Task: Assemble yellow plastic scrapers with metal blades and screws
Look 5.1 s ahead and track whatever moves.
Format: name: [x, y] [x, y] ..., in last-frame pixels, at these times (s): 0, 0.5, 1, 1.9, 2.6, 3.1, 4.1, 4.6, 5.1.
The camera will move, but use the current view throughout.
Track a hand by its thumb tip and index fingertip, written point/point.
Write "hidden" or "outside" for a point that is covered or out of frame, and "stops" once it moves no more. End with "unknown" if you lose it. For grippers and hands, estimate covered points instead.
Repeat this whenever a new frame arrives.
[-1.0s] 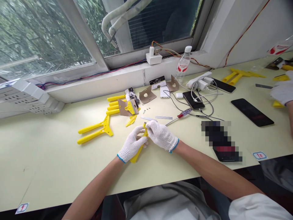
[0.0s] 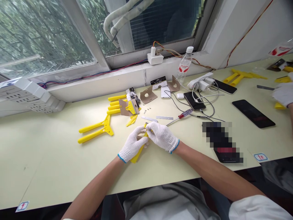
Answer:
yellow plastic scraper body: [142, 143] [142, 143] [141, 143] [132, 132] [132, 132] [132, 132] [135, 134] [140, 141] [139, 144]
left hand: [149, 138]/[149, 129] [149, 138]/[149, 129] [148, 138]/[149, 129] [134, 126]/[129, 118] [135, 125]/[130, 118] [135, 126]/[130, 119] [138, 129]/[134, 121] [146, 136]/[145, 126] [146, 137]/[146, 130]
right hand: [149, 129]/[148, 131] [149, 130]/[147, 131] [149, 129]/[148, 130] [148, 130]/[144, 118] [139, 132]/[138, 121] [147, 132]/[145, 134] [146, 129]/[148, 130] unknown

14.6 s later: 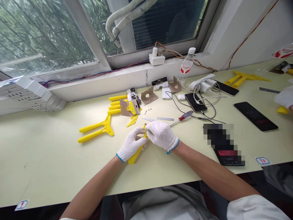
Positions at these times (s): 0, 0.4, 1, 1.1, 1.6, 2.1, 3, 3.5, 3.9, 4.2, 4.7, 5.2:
right hand: [149, 129]/[148, 130] [151, 129]/[148, 130] [150, 129]/[148, 128] [149, 129]/[149, 128] [148, 132]/[150, 130] [149, 135]/[149, 134] [151, 131]/[148, 131] [149, 131]/[148, 135] [148, 132]/[146, 133] [148, 132]/[146, 133] [151, 131]/[148, 133] [148, 132]/[149, 129]

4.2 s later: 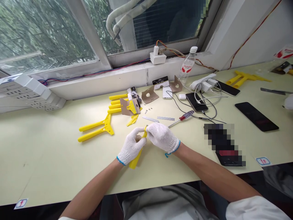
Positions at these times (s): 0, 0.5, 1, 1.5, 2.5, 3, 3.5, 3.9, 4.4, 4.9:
right hand: [149, 131]/[146, 132] [151, 131]/[149, 132] [149, 131]/[150, 129] [149, 133]/[150, 131] [151, 130]/[149, 132] [149, 130]/[151, 128] [149, 133]/[148, 131] [149, 133]/[150, 131] [149, 131]/[149, 130] [150, 134]/[148, 133]

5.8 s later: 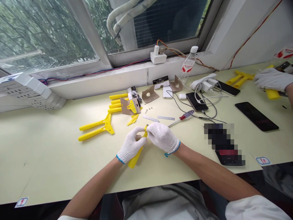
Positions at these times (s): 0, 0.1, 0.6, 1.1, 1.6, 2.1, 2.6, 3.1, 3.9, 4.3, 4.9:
right hand: [148, 132]/[148, 135] [149, 132]/[148, 134] [150, 131]/[148, 134] [150, 131]/[149, 130] [148, 129]/[150, 128] [148, 132]/[149, 130] [149, 133]/[151, 130] [145, 129]/[149, 131] [146, 129]/[151, 135] stops

